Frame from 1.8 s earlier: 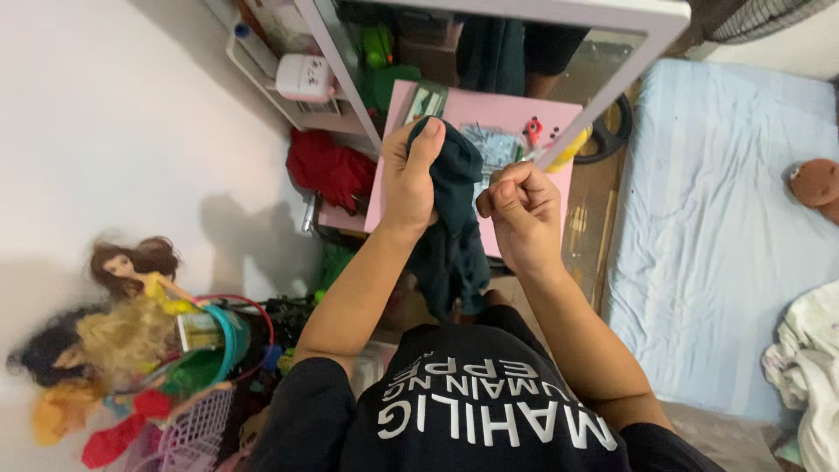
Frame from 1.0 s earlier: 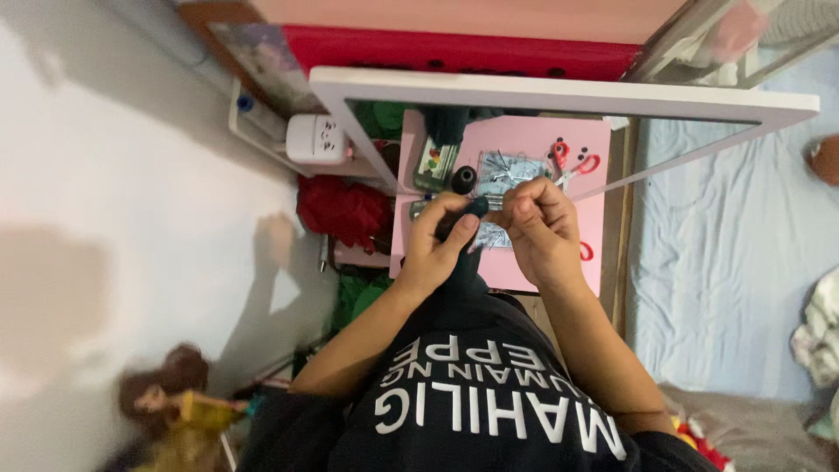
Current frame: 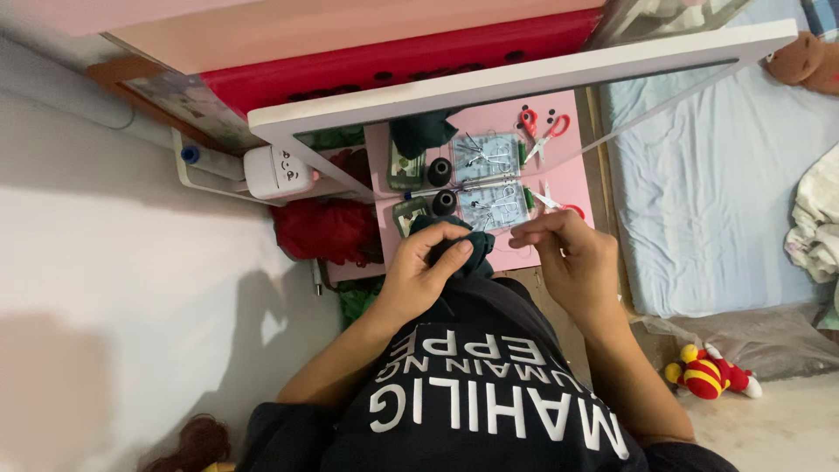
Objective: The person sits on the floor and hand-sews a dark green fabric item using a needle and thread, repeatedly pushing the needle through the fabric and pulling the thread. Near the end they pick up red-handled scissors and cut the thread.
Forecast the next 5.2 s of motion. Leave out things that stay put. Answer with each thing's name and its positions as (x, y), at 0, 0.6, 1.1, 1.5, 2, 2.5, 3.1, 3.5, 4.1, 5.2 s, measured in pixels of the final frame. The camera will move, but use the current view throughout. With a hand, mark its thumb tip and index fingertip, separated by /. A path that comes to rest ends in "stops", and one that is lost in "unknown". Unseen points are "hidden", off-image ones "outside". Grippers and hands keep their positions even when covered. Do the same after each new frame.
dark green fabric garment: (469, 249) (459, 239) (458, 243) (458, 242) (453, 233) (447, 241) (461, 250) stops
sewing needle with thread: (509, 236) (485, 261) (477, 259) (473, 255) (470, 244) (470, 240) (471, 234) (500, 180) (477, 229) (467, 233)
left hand: (470, 246)/(475, 247) (461, 255)/(462, 262) (462, 257)/(454, 258) (461, 256)/(451, 253) (453, 250)/(449, 239) (466, 262)/(462, 264) (452, 244)/(461, 240) (461, 247)/(479, 233) (454, 233)/(449, 180) (452, 229)/(442, 173)
right hand: (539, 227)/(529, 227) (496, 260)/(498, 261) (488, 259)/(500, 259) (483, 261)/(500, 257) (468, 250)/(489, 253) (448, 283)/(484, 258) (493, 223)/(493, 228) (523, 174)/(509, 178) (496, 215)/(491, 205) (484, 237)/(475, 230)

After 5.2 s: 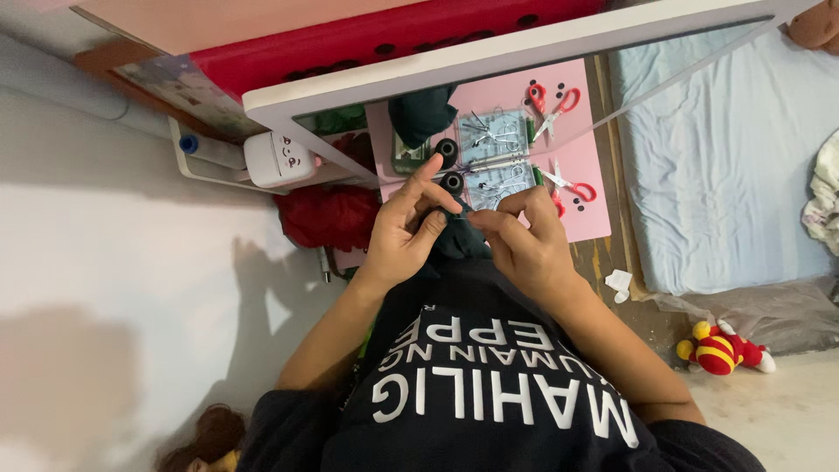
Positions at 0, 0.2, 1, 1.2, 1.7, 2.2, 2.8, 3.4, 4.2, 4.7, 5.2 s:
left hand: (451, 214)/(438, 156) (448, 218)/(466, 174) (453, 230)/(448, 182) (452, 228)/(439, 187) (448, 211)/(421, 177) (458, 215)/(459, 192) (460, 234)/(490, 203) (461, 223)/(481, 189) (462, 218)/(451, 191) (456, 207)/(466, 201) (456, 202)/(464, 196)
right hand: (484, 222)/(474, 215) (487, 218)/(474, 214) (459, 231)/(461, 232) (459, 234)/(461, 233) (472, 211)/(464, 194) (488, 193)/(495, 197) (504, 182)/(508, 167) (489, 192)/(469, 188) (530, 146)/(525, 161) (488, 186)/(487, 169) (475, 216)/(471, 189)

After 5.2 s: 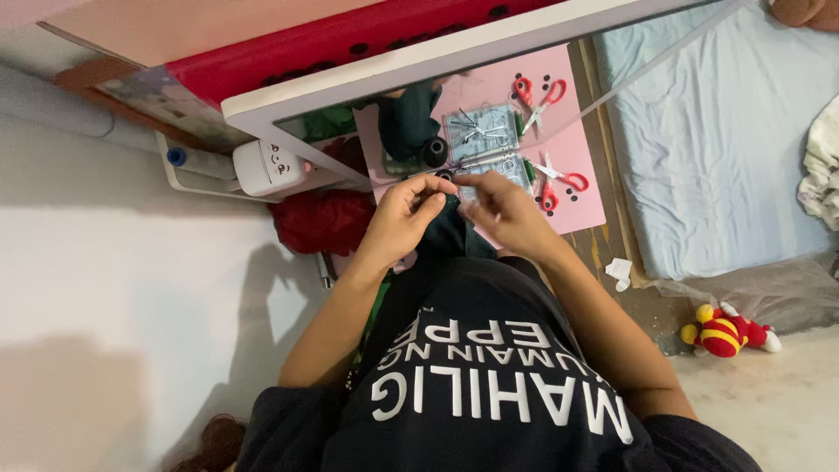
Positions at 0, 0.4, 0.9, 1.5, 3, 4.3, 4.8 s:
sewing needle with thread: hidden (470, 207) (473, 204) hidden hidden (456, 217) (485, 226)
left hand: (445, 199)/(453, 193) (454, 220)/(456, 194) (456, 220)/(450, 207) (440, 204)/(439, 203) (453, 191)/(457, 190) (438, 198)/(431, 173) (455, 222)/(461, 223)
right hand: (465, 212)/(460, 185) (476, 196)/(472, 192) (481, 199)/(487, 202) (496, 183)/(505, 162) (482, 205)/(500, 194) (466, 225)/(465, 228) (496, 233)/(496, 237)

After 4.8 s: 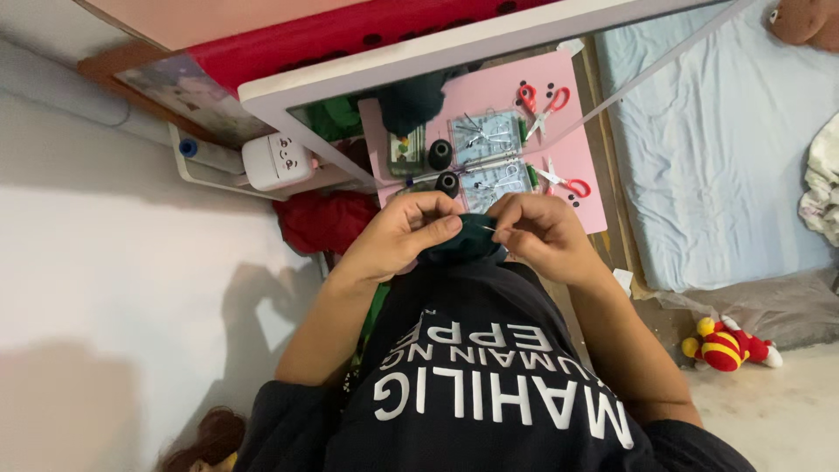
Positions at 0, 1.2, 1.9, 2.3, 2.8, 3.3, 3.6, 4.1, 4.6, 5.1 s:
sewing needle with thread: (489, 228) (486, 219) (482, 217) (480, 218) (478, 215) (477, 215) (476, 215) (479, 202) (472, 195) (486, 170)
left hand: (459, 224)/(465, 225) (464, 218)/(473, 218) (466, 217)/(475, 218) (464, 218)/(473, 220) (464, 214)/(473, 213) (462, 214)/(473, 214) (463, 214)/(472, 213) (465, 210)/(469, 203) (464, 201)/(465, 195) (467, 208)/(483, 201)
right hand: (500, 236)/(499, 240) (507, 229)/(497, 216) (501, 217)/(491, 215) (497, 218)/(488, 219) (493, 217)/(487, 216) (494, 214)/(485, 216) (493, 216)/(484, 216) (484, 207)/(491, 190) (480, 204)/(483, 177) (485, 163)/(486, 168)

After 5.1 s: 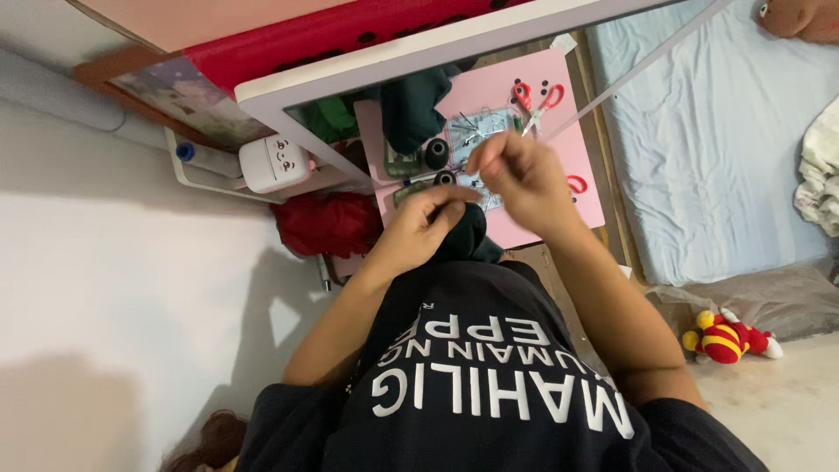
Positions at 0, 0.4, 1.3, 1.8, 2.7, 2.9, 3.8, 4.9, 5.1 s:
dark green fabric garment: (467, 233) (462, 237) (454, 231) stops
sewing needle with thread: (482, 167) (492, 150) (471, 218) (470, 220) (477, 229) hidden hidden hidden hidden
left hand: (464, 205)/(480, 199) (455, 206)/(472, 198) (441, 197)/(453, 181) (439, 196)/(453, 181) (447, 195)/(463, 182) (460, 205)/(454, 182) (435, 172)/(435, 152) (450, 183)/(446, 170) (453, 188)/(447, 177)
right hand: (481, 160)/(482, 165) (514, 136)/(500, 144) (485, 212)/(482, 214) (487, 206)/(484, 206) (506, 183)/(495, 187) (510, 191)/(502, 208) (554, 181)/(560, 185) (477, 223)/(481, 226) (496, 213)/(500, 218)

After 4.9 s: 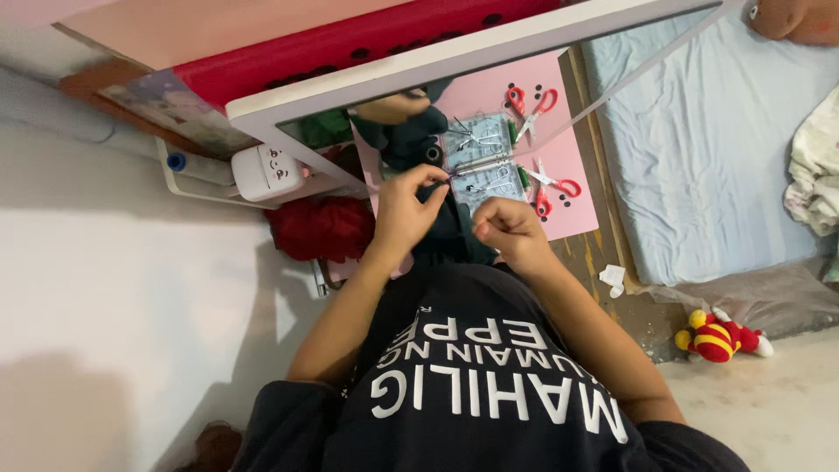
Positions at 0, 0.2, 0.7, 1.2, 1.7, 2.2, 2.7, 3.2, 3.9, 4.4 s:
dark green fabric garment: (450, 232) (448, 235) (444, 237) (460, 244) (462, 243) (466, 250) (465, 248) (466, 248) (471, 241) (476, 248)
sewing needle with thread: hidden hidden hidden (476, 228) (470, 248) (496, 202) (475, 242) (477, 244) (484, 230) (473, 211)
left hand: (448, 187)/(443, 174) (451, 192)/(445, 182) (438, 211)/(441, 215) (457, 228)/(464, 235) (464, 225)/(458, 225) (456, 226)/(462, 243) (462, 234)/(471, 247) (464, 234)/(470, 246) (472, 237)/(471, 229) (474, 225)/(473, 211)
right hand: (476, 227)/(479, 230) (494, 216)/(498, 222) (532, 191)/(521, 183) (490, 242)/(485, 227) (481, 253)/(479, 251) (501, 204)/(500, 198) (490, 251)/(491, 239) (487, 253)/(489, 243) (488, 236)/(495, 227) (478, 220)/(482, 206)

